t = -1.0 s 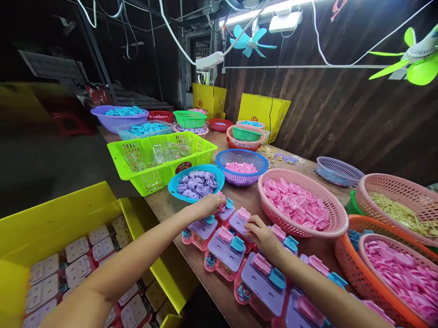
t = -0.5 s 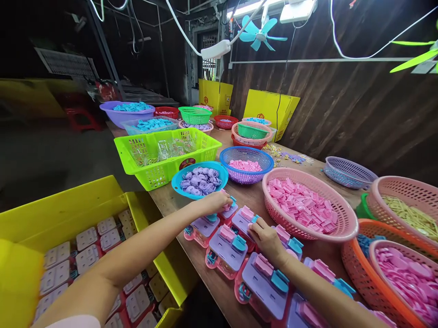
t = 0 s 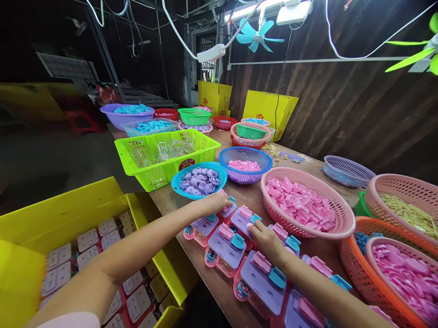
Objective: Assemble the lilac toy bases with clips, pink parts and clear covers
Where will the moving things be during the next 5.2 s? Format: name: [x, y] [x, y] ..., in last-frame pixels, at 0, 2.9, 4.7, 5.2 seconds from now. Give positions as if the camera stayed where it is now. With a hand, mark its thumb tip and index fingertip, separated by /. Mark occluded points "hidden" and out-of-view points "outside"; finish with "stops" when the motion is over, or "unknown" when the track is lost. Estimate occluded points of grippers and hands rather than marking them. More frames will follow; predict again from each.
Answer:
left hand: [225, 208]/[226, 211] [384, 262]/[401, 269] outside/[437, 272] outside

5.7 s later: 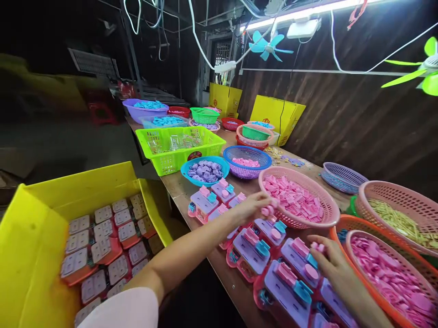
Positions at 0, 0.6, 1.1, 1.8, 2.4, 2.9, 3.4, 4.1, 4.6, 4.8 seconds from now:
round pink cap: [267, 210] [195, 213] [196, 216] [199, 227] hidden hidden hidden [209, 199] stops
left hand: [278, 201]/[273, 204] [198, 200]/[196, 204] [199, 203]/[200, 207] [205, 214]/[206, 216] [194, 205]/[200, 200] [194, 204]/[196, 202] [195, 202]/[196, 202] [285, 226]/[286, 227] [340, 226]/[329, 226] [341, 228]/[338, 227]

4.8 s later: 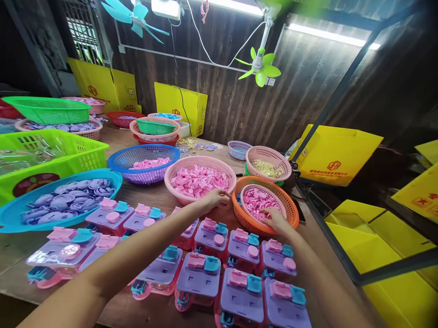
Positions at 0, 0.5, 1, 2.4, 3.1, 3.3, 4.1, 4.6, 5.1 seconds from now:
round pink cap: hidden hidden hidden [154, 270] [165, 271] [167, 270] [167, 271] hidden hidden
left hand: [229, 200]/[229, 199] [259, 203]/[262, 202] [261, 219]/[263, 217] [153, 277]/[164, 262] [160, 279]/[171, 269] [163, 278]/[173, 270] [157, 291]/[171, 276] [159, 282]/[176, 268] [257, 214]/[260, 210]
right hand: [264, 220]/[260, 213] [266, 218]/[264, 214] [277, 209]/[279, 211] [208, 293]/[203, 284] [213, 298]/[203, 285] [212, 299]/[202, 286] [215, 295]/[205, 285] [229, 290]/[220, 271] unknown

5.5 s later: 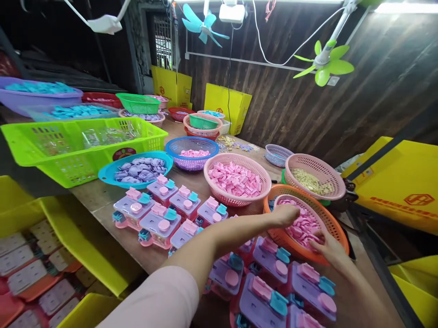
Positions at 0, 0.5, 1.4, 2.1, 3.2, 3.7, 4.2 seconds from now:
round pink cap: hidden [286, 305] [292, 326] [292, 326] hidden outside [270, 322]
left hand: [297, 216]/[297, 216] [286, 297]/[288, 305] [276, 323]/[290, 323] outside/[290, 326] outside outside/[278, 325] [259, 299]/[269, 284]
right hand: [308, 239]/[314, 237] outside outside outside outside unknown

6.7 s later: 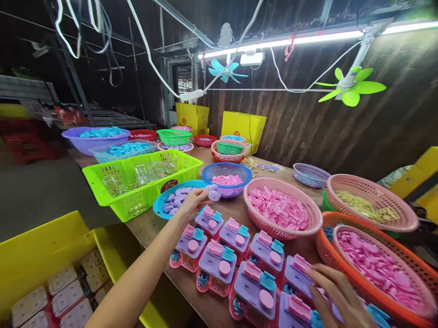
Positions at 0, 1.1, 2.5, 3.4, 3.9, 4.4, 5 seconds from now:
lilac plastic disc: [213, 193] [318, 289] outside outside outside stops
lilac plastic disc: hidden hidden [281, 298] [281, 298] [281, 298] [281, 298] [285, 312]
left hand: [211, 191]/[211, 195] [336, 301]/[320, 300] outside/[383, 326] outside outside outside [271, 313]/[282, 302]
right hand: [314, 291]/[306, 273] [332, 309]/[330, 283] outside outside outside outside outside/[287, 325]

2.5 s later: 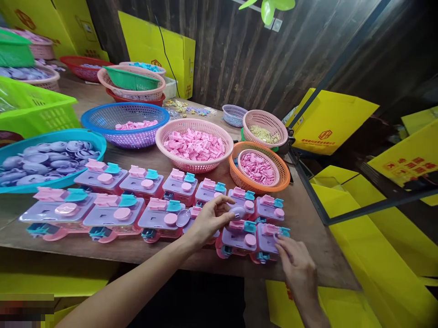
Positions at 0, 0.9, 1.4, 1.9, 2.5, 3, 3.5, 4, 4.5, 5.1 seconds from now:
lilac plastic disc: [277, 239] [272, 242] [272, 246] [272, 246] [272, 246] [272, 246] [272, 246] hidden hidden hidden
lilac plastic disc: [237, 212] [238, 239] [238, 235] [235, 237] [230, 241] [230, 241] [230, 241] hidden hidden hidden
lilac plastic disc: [183, 218] [183, 218] [183, 218] [183, 218] [181, 227] [193, 230] [197, 229] [195, 232] hidden hidden
left hand: [238, 215]/[235, 205] [234, 246]/[240, 246] [235, 247]/[233, 247] [202, 254]/[214, 245] [161, 236]/[172, 223] [184, 240]/[191, 234] [187, 246]/[196, 229] [185, 247]/[194, 236] [36, 168]/[47, 161] [46, 181]/[55, 182]
right hand: [278, 246]/[275, 240] [275, 254]/[270, 245] [259, 261]/[253, 249] [225, 243]/[220, 231] [182, 237]/[178, 236] [201, 237]/[193, 235] stops

